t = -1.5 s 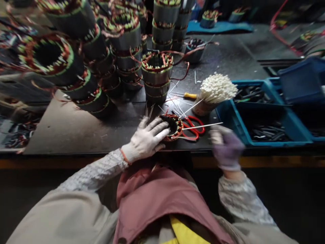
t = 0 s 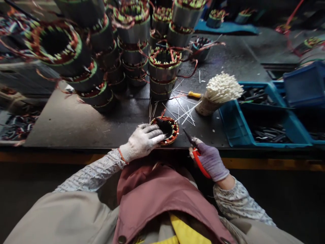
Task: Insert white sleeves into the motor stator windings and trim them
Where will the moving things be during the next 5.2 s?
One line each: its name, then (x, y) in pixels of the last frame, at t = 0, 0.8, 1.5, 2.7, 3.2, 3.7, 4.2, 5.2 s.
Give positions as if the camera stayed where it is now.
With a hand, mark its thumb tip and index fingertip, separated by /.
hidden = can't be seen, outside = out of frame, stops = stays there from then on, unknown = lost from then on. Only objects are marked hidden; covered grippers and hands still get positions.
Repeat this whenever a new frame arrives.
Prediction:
copper-wound motor stator: (165, 130) (145, 120) hidden (129, 92) stops
copper-wound motor stator: (164, 64) (164, 64) (171, 55) (168, 126) (164, 125) (168, 124) (171, 123) (172, 122)
red-handled scissors: (197, 153) (195, 143) (201, 125) (200, 128) stops
left hand: (160, 142)/(165, 137) (138, 126)/(143, 121) (177, 63)/(179, 41) (165, 137)/(165, 133) (156, 133)/(164, 132) (168, 134)/(172, 132) (170, 135)/(173, 132) (172, 136)/(173, 133)
right hand: (192, 148)/(189, 138) (192, 136)/(190, 126) (198, 137)/(195, 132) (227, 104)/(226, 101) (224, 90)/(221, 90) (259, 94)/(248, 93) (267, 73)/(261, 68) unknown

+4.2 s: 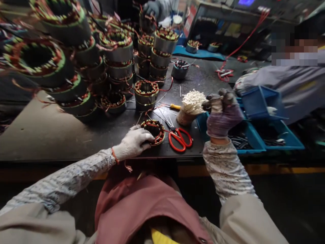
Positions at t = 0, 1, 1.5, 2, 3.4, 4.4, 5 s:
copper-wound motor stator: (152, 133) (153, 132) (156, 132) (157, 133) (156, 132) (161, 134) (161, 133)
thin white sleeve: hidden hidden (162, 160) (158, 148) hidden (189, 145) (189, 145)
thin white sleeve: hidden hidden hidden hidden hidden (170, 154) (161, 153)
left hand: (151, 145)/(154, 142) (152, 146)/(154, 142) (152, 145)/(159, 134) (153, 138)/(155, 125) (152, 143)/(159, 138) (156, 143)/(161, 143) (159, 146)/(164, 138)

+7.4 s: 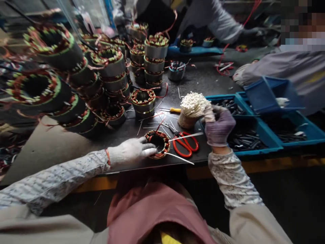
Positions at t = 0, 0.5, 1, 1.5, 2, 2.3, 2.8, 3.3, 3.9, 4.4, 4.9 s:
thin white sleeve: hidden hidden hidden (176, 154) (165, 169) (162, 162) (161, 161) (164, 159) (161, 166) (176, 165) (176, 165)
left hand: (147, 154)/(157, 152) (158, 157)/(162, 151) (156, 154)/(162, 151) (159, 156)/(163, 152) (157, 158)/(161, 147) (157, 157)/(162, 146) (159, 156)/(163, 154) (159, 156)/(163, 155) (159, 159)/(160, 145) (160, 166)/(160, 148) (155, 163)/(156, 157)

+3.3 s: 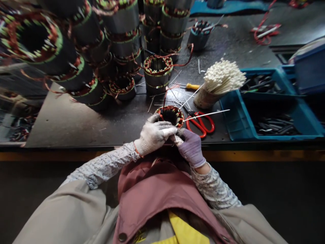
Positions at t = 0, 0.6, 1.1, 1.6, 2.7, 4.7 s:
copper-wound motor stator: (170, 119) (172, 123) (171, 122) (167, 124) (165, 122) (115, 69)
red-handled scissors: (199, 122) (199, 122) (199, 122) hidden (204, 147) (198, 133)
thin white sleeve: (175, 138) (174, 143) (190, 144) (190, 144) hidden hidden
left hand: (173, 133)/(176, 133) (170, 137)/(173, 122) (173, 143)/(174, 125) (167, 140)/(168, 135) (165, 137)/(170, 132) (121, 67)/(114, 31)
right hand: (171, 136)/(172, 139) (187, 143)/(185, 155) unknown

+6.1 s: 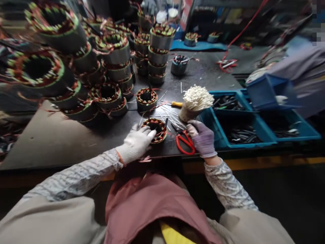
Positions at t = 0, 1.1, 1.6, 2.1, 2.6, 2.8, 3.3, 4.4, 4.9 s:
copper-wound motor stator: (154, 131) (159, 130) (163, 130) (160, 129) (162, 131) (161, 132) (161, 129) (160, 130) (160, 131)
thin white sleeve: hidden hidden (165, 156) (163, 146) (166, 143) (166, 146) (165, 142) (183, 139) (183, 139)
left hand: (151, 143)/(155, 132) (152, 144)/(158, 138) (157, 144)/(165, 131) (162, 140)/(161, 126) (165, 140)/(168, 141) (165, 139)/(167, 139) (164, 141)/(168, 141) (151, 138)/(161, 138) (152, 144)/(160, 134)
right hand: (189, 124)/(188, 123) (188, 163)/(185, 162) (174, 180)/(172, 179) (166, 151)/(166, 151) (166, 146)/(166, 147) (169, 148)/(169, 150) (163, 141)/(165, 143) (194, 105)/(198, 104) (210, 93)/(194, 99)

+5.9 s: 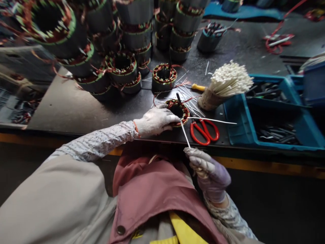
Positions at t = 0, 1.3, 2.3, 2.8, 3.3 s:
thin white sleeve: (185, 135) (177, 132) (179, 136) stops
left hand: (173, 128)/(180, 121) (176, 124)/(179, 126) (174, 125)/(181, 126) (159, 119)/(165, 122) (164, 123)/(173, 123)
right hand: (191, 161)/(190, 156) (177, 129)/(176, 130) (197, 114)/(185, 118) (232, 86)/(232, 85) (228, 127)/(214, 121)

